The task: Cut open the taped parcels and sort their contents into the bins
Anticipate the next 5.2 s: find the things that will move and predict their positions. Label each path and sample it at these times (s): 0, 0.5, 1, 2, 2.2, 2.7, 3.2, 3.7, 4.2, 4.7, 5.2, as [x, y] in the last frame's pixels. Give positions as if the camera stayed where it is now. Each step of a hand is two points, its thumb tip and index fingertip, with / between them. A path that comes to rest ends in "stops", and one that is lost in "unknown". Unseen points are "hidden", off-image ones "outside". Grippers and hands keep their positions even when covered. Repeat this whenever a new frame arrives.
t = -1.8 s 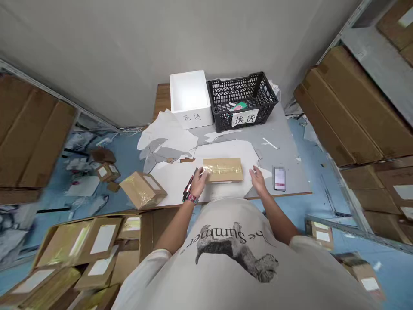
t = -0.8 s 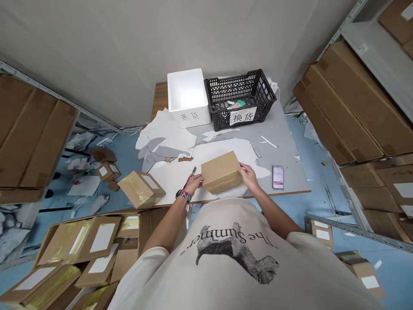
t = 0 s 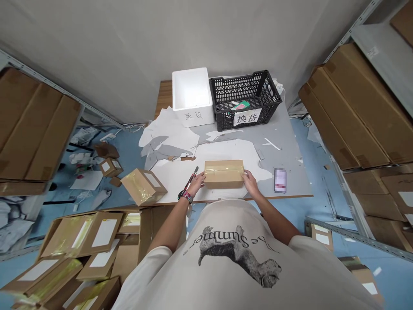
small taped cardboard parcel: [224, 173] [221, 171] [218, 170] [221, 171] [221, 171] [222, 171] [222, 171] [224, 172] [220, 171] [218, 170] [208, 171]
red and black utility knife: [188, 183] [186, 176] [181, 155] [187, 163] [190, 161] [198, 163] [220, 166] [246, 170] [272, 174] [239, 161] [236, 167]
left hand: [206, 174]/[206, 173] [194, 184]/[190, 180] [191, 163]/[195, 165] [209, 181]/[208, 162] [210, 181]/[208, 162] [210, 180]/[207, 162] [209, 180]/[206, 162] [209, 180]/[205, 163] [206, 179]/[203, 162] [209, 177]/[208, 162] [215, 185]/[220, 170]
right hand: [242, 173]/[241, 172] [239, 170]/[240, 166] [224, 160]/[225, 157] [220, 171]/[212, 170] [221, 171]/[212, 169] [221, 171]/[213, 170] [236, 170]/[229, 171] [261, 172]/[252, 173] [282, 178]/[271, 173] [238, 164]/[238, 160] [237, 171]/[236, 166]

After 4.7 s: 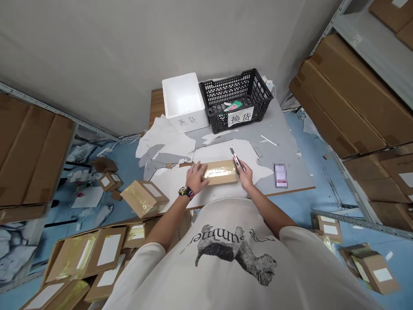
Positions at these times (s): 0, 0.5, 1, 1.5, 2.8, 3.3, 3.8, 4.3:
small taped cardboard parcel: [218, 172] [208, 174] [208, 174] [208, 174] [209, 172] stops
red and black utility knife: [237, 162] [236, 169] [242, 176] [239, 177] [242, 175] [239, 178] [236, 174] [241, 173]
left hand: [210, 180]/[207, 165] [216, 187]/[220, 173] [217, 189]/[220, 175] [217, 188]/[219, 175] [217, 172]/[216, 161] [215, 171]/[216, 161] [215, 169]/[216, 161] [215, 166]/[217, 161]
right hand: [237, 164]/[237, 160] [237, 171]/[236, 167] [247, 179]/[241, 175] [246, 179]/[239, 174] [247, 180]/[241, 173] [247, 183]/[238, 177] [243, 180]/[234, 174] [249, 179]/[240, 173]

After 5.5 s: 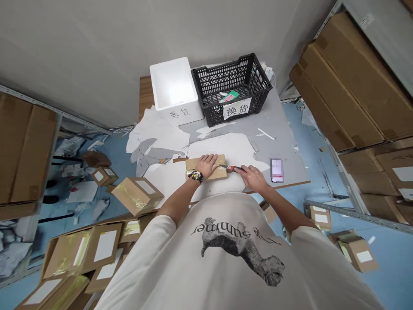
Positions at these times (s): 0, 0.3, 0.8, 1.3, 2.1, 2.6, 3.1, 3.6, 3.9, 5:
small taped cardboard parcel: [206, 168] [206, 169] [204, 168] [214, 168] [217, 169] stops
red and black utility knife: [235, 169] [239, 162] [207, 158] [190, 171] [180, 180] [182, 182] [186, 180] [186, 177] [187, 178] [190, 179]
left hand: [219, 164]/[218, 155] [217, 161]/[217, 156] [209, 157]/[212, 154] [191, 171]/[193, 171] [182, 180]/[185, 177] [184, 184]/[187, 180] [187, 183]/[191, 178] [186, 179]/[189, 176] [190, 180]/[193, 178] [190, 181]/[195, 176]
right hand: [242, 176]/[233, 169] [246, 171]/[238, 163] [215, 167]/[210, 158] [211, 177]/[210, 170] [210, 183]/[212, 172] [209, 183]/[210, 170] [209, 182]/[210, 172] [209, 174]/[210, 173] [210, 173]/[210, 173] [205, 175]/[207, 174]

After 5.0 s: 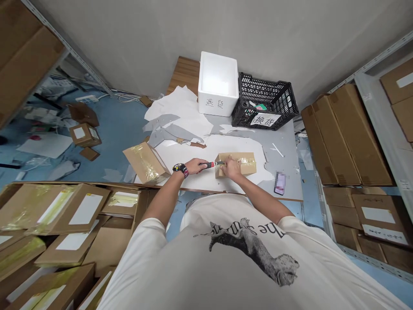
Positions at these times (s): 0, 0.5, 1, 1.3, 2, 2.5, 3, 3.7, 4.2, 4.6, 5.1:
small taped cardboard parcel: [236, 164] [237, 163] [236, 164] [237, 164] [237, 164] [236, 165] [234, 165] [233, 156] [233, 166] stops
red and black utility knife: [208, 164] [208, 174] [198, 167] [205, 171] [210, 166] [200, 161] [192, 162] [192, 162] [192, 162] [194, 161] [242, 152]
left hand: [208, 166]/[210, 165] [208, 176]/[211, 175] [197, 171]/[200, 164] [203, 175]/[208, 168] [206, 172]/[213, 166] [198, 168]/[197, 159] [216, 161]/[213, 158] [218, 161]/[215, 157] [213, 174]/[214, 161] [190, 169]/[188, 163] [220, 158]/[222, 162]
right hand: [222, 166]/[224, 166] [224, 164]/[225, 163] [224, 163]/[223, 153] [224, 163]/[222, 154] [226, 162]/[223, 155] [226, 164]/[227, 154] [250, 159]/[249, 161] [247, 167]/[244, 166] [244, 179]/[244, 175] [255, 170]/[252, 168] [240, 154]/[240, 150]

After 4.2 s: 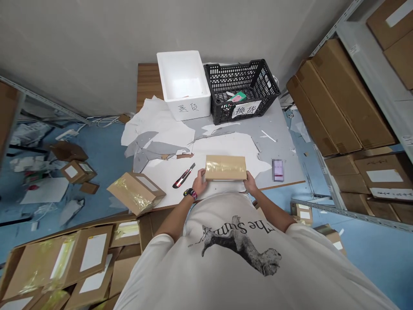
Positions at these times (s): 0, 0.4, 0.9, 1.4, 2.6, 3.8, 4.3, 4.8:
red and black utility knife: [183, 176] [186, 173] [228, 157] [227, 174] [253, 171] [262, 163] [253, 160] [251, 176]
left hand: [208, 182]/[206, 167] [185, 182]/[181, 177] [208, 168]/[212, 168] [213, 179]/[206, 161] [211, 179]/[207, 165] [222, 174]/[223, 158] [229, 167]/[229, 157] [229, 167]/[229, 156]
right hand: [240, 178]/[240, 173] [249, 167]/[246, 164] [226, 159]/[227, 152] [231, 178]/[223, 170] [263, 173]/[253, 172] [261, 168]/[259, 166] [251, 165]/[250, 163] [254, 182]/[250, 172]

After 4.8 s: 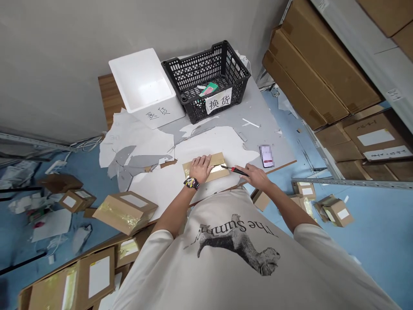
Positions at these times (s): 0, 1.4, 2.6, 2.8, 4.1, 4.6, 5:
red and black utility knife: [237, 171] [242, 167] [243, 165] [238, 162] [236, 163] [242, 172] [251, 161]
left hand: [214, 166]/[212, 155] [223, 175]/[222, 163] [227, 176]/[222, 167] [226, 177]/[223, 168] [225, 175]/[221, 174] [224, 174]/[218, 173] [220, 170]/[221, 162]
right hand: [242, 175]/[236, 166] [243, 169]/[241, 168] [245, 167]/[243, 165] [242, 164]/[240, 164] [239, 165]/[238, 166] [242, 172]/[244, 174] [253, 164]/[248, 158]

